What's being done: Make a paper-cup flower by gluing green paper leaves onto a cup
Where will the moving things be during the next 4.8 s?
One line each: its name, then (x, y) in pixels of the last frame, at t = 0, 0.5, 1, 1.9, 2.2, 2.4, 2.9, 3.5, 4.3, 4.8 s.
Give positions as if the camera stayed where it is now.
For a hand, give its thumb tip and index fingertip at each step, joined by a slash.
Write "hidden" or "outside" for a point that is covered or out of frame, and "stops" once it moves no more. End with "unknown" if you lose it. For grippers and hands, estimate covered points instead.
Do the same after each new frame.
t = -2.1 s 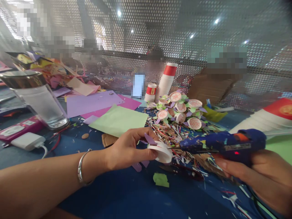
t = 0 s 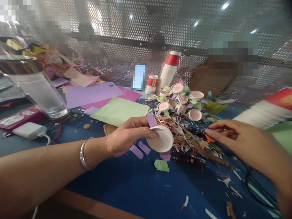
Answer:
white paper cup base with purple tabs: (161, 139) (159, 137) (159, 135) (168, 144) (168, 145) (169, 144) (168, 144) (167, 141) (156, 126) (157, 128)
small green paper leaf: hidden (158, 164) (166, 159) (189, 144) (184, 144) (182, 142) (183, 138) (179, 134) hidden hidden
left hand: (161, 136)/(163, 138) (159, 132)/(161, 134) (160, 133)/(162, 133) (172, 151)/(160, 143) (174, 152)/(162, 145) (175, 152)/(161, 146) (171, 150)/(159, 146) (172, 145)/(159, 142) (158, 125)/(154, 124) (158, 126)/(154, 125)
right hand: (202, 133)/(207, 135) (164, 170)/(160, 171) (170, 165)/(168, 168) (189, 140)/(191, 143) (184, 140)/(186, 141) (183, 141)/(184, 141) (185, 139)/(183, 141) (186, 136)/(181, 135) (161, 163)/(152, 165) (161, 160)/(161, 167)

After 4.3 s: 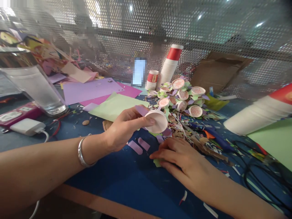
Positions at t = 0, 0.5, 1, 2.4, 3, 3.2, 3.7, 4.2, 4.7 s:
white paper cup base with purple tabs: (156, 122) (156, 123) (154, 122) (166, 145) (164, 147) (165, 147) (167, 137) (168, 136) (170, 142)
small green paper leaf: hidden hidden hidden hidden hidden hidden (179, 128) (180, 127) (185, 135)
small green paper leaf: hidden hidden (164, 153) (177, 144) (176, 145) (176, 143) (169, 126) (168, 124) (171, 130)
small stack of green paper leaves: (157, 162) (162, 165) stops
left hand: (158, 120)/(153, 120) (158, 121)/(154, 121) (156, 120)/(152, 119) (155, 146)/(162, 148) (155, 148)/(162, 150) (156, 149)/(162, 150) (167, 141)/(159, 135) (171, 140)/(159, 132) (172, 147)/(161, 138)
right hand: (161, 159)/(151, 161) (161, 156)/(160, 162) (168, 149)/(165, 153) (179, 139)/(181, 142) (177, 142)/(179, 145) (178, 140)/(177, 140) (193, 133)/(188, 127) (193, 133)/(187, 125) (185, 138)/(179, 137)

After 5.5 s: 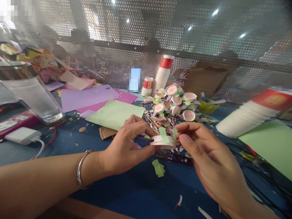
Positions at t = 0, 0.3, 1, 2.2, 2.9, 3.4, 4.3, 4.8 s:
white paper cup base with purple tabs: (163, 142) (160, 146) (162, 137) (156, 134) (151, 127) (154, 132) stops
blue hot glue gun: hidden hidden hidden hidden hidden (207, 137) (210, 131) (216, 121)
small green paper leaf: (175, 133) (174, 135) (173, 129) hidden (156, 140) (158, 134) (164, 123) (162, 122)
small green paper leaf: (164, 135) (166, 140) (159, 124) hidden (146, 139) (148, 133) (153, 122) (152, 122)
left hand: (156, 145)/(156, 143) (151, 148)/(155, 149) (162, 142)/(154, 135) (158, 133)/(153, 125) (150, 125)/(147, 122) (154, 133)/(151, 122) (150, 135)/(148, 114) (152, 136)/(148, 122)
right hand: (181, 136)/(175, 130) (172, 143)/(171, 130) (183, 139)/(183, 129) (179, 138)/(177, 135) (181, 146)/(184, 148) (206, 136)/(208, 138) (208, 136)/(215, 141) (205, 139)/(214, 138)

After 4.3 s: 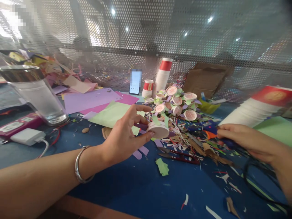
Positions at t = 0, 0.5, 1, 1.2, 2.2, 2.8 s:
white paper cup base with purple tabs: (158, 130) (158, 130) (161, 137) (162, 138) stops
blue hot glue gun: (212, 129) (217, 117) (219, 122) (220, 124) (216, 125) (216, 126)
left hand: (153, 132)/(150, 112) (155, 133)/(150, 120) (160, 136)/(155, 125) (160, 138)/(156, 127) (161, 139)/(157, 128) (160, 140)/(157, 129)

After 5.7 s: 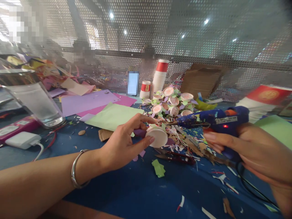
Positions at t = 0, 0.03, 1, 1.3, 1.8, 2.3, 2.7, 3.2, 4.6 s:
white paper cup base with purple tabs: (157, 136) (157, 136) (153, 132) (154, 133) (159, 144) (158, 143) (159, 142) (154, 131) (156, 118)
blue hot glue gun: (219, 119) (219, 119) (209, 132) (206, 135) hidden hidden hidden hidden hidden
left hand: (152, 137)/(154, 125) (152, 137)/(154, 124) (151, 130)/(153, 121) (151, 133)/(150, 123) (154, 145)/(156, 128) (152, 146)/(154, 126) (156, 145)/(154, 126) (152, 131)/(144, 118) (152, 121)/(143, 112)

